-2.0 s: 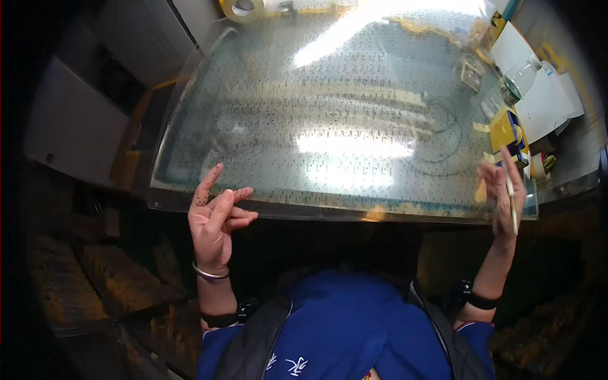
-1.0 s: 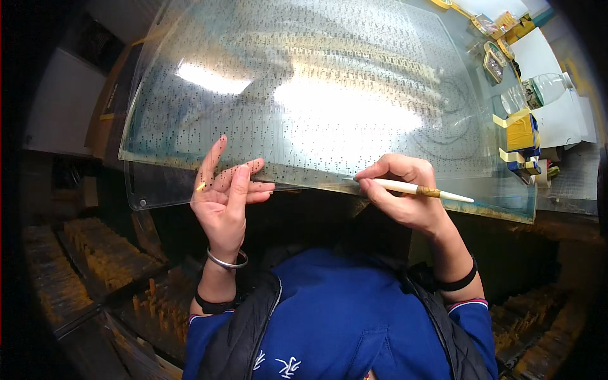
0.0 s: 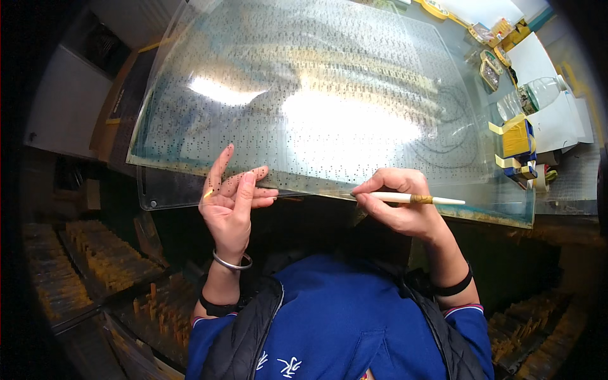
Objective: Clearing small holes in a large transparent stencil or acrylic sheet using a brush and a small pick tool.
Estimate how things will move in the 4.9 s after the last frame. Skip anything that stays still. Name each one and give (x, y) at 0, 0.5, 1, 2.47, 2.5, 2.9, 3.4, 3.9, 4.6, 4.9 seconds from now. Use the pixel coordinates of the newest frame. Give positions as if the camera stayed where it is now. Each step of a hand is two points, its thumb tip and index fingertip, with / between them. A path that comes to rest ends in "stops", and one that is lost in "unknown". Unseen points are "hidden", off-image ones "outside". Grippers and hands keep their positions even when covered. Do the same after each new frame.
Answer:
large transparent perforated sheet: (304, 105) (304, 102) (329, 66) (322, 90) (330, 91) (302, 102) (287, 105) (274, 100) (261, 91) (259, 96)
white pen-shaped pick tool: (409, 199) (441, 197) (509, 229) (540, 204) (541, 198) (439, 187) (394, 205) (389, 162) (345, 156) (345, 162)
right hand: (363, 197)/(360, 192) (408, 145)/(397, 131) (504, 185)/(489, 175) (529, 169)/(529, 155) (532, 162)/(532, 149) (404, 153)/(400, 118) (337, 201)/(323, 220) (370, 134)/(340, 128) (296, 157)/(294, 153) (295, 168)/(295, 164)

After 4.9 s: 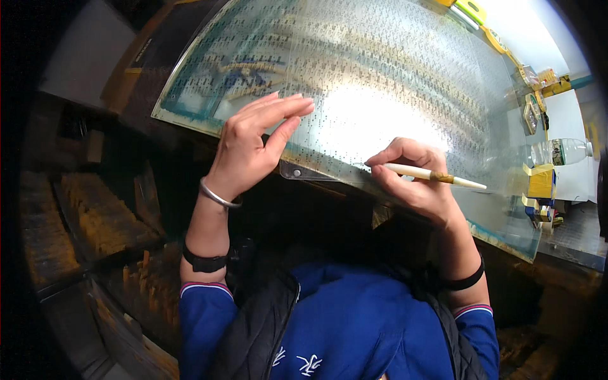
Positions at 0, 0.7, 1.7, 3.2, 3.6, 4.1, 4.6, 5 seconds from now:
white pen-shaped pick tool: (429, 175) (423, 172) (428, 156) (406, 160) (405, 145) (403, 151) (401, 156) (405, 151)
right hand: (378, 168)/(375, 163) (370, 170)/(367, 166) (383, 143)/(379, 142) (350, 164)/(345, 161) (353, 136)/(346, 135) (349, 142)/(346, 144) stops

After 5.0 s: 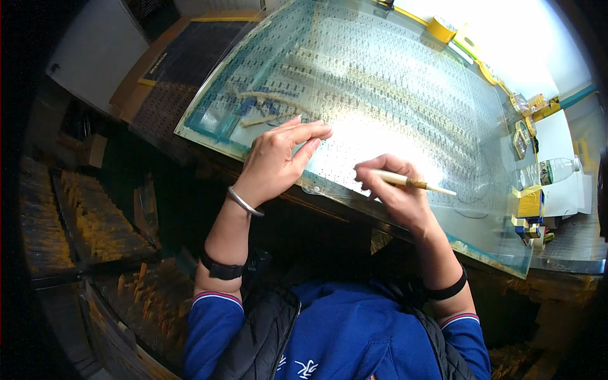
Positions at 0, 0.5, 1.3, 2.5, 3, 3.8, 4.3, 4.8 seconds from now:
large transparent perforated sheet: (395, 104) (395, 104) (409, 116) (432, 120) (434, 112) (434, 151) (423, 145) (431, 133)
white pen-shaped pick tool: (406, 181) (400, 184) (466, 236) (496, 248) stops
left hand: (318, 141)/(328, 130) (317, 140)/(328, 130) (304, 166)/(319, 151) (319, 171)/(321, 144) (290, 173)/(298, 147) (283, 185)/(286, 188) (285, 182)/(288, 164) (275, 174)/(280, 155)
right hand: (361, 176)/(357, 174) (354, 178)/(352, 173) (443, 216)/(426, 227) (502, 218)/(495, 210) (506, 222)/(499, 212) stops

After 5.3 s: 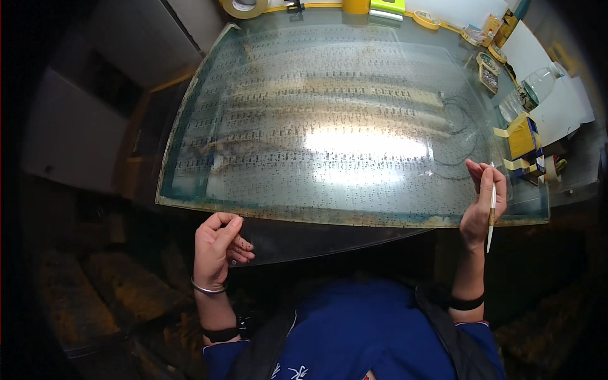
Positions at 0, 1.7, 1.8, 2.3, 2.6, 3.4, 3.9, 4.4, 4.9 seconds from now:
large transparent perforated sheet: (342, 142) (310, 114) (312, 116) (310, 122) (310, 123) (308, 129) (305, 134) (307, 129) (303, 121)
left hand: (236, 218)/(240, 221) (193, 219)/(202, 200) (192, 219)/(201, 200) (196, 219)/(205, 198) (196, 218)/(203, 198) (197, 219)/(205, 198) (198, 217)/(208, 195) (203, 214)/(211, 192) (180, 231)/(185, 209)
right hand: (491, 173)/(481, 165) (501, 184)/(495, 174) (502, 184)/(495, 173) stops

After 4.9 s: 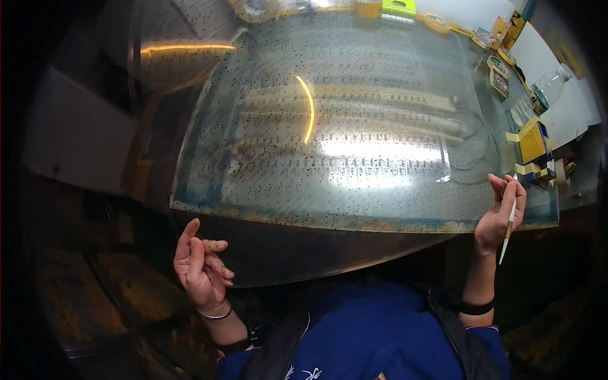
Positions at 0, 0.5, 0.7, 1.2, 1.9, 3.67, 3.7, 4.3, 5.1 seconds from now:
large transparent perforated sheet: (318, 128) (312, 127) (308, 127) (299, 125) (295, 126) (341, 149) (343, 149) (361, 144) (373, 133)
white pen-shaped pick tool: (509, 222) (509, 222) (510, 221) (510, 219) (509, 220) (485, 250) (483, 252) (463, 256) (499, 231)

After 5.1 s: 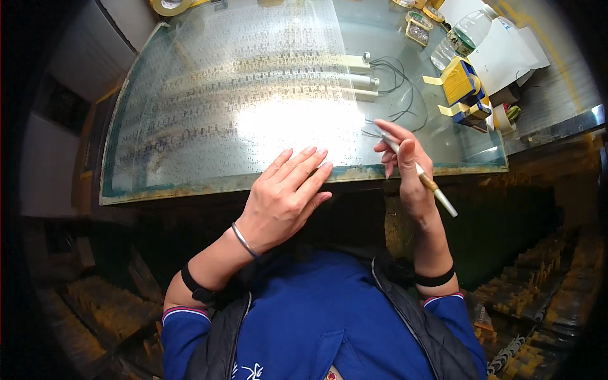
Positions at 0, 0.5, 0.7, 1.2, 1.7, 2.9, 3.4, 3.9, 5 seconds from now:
large transparent perforated sheet: (252, 90) (254, 88) (254, 88) (254, 88) (252, 85) (223, 101) (226, 98) (244, 95) (245, 95)
white pen-shaped pick tool: (418, 171) (409, 166) (409, 170) (411, 169) (410, 168) (394, 184) (403, 200) (383, 157) (378, 163)
left hand: (323, 195)/(329, 166) (324, 187)/(329, 165) (322, 187)/(329, 166) (322, 187)/(329, 166) (324, 187)/(330, 166) (183, 205)/(153, 161) (173, 207)/(154, 165) (183, 210)/(163, 171) (185, 207)/(164, 171)
right hand: (396, 140)/(381, 127) (365, 156)/(363, 158) (364, 159)/(364, 161) (365, 161)/(366, 163) (361, 169)/(365, 172) (356, 189)/(360, 152) (365, 197)/(369, 184) (335, 145)/(331, 150) (331, 156)/(328, 150)

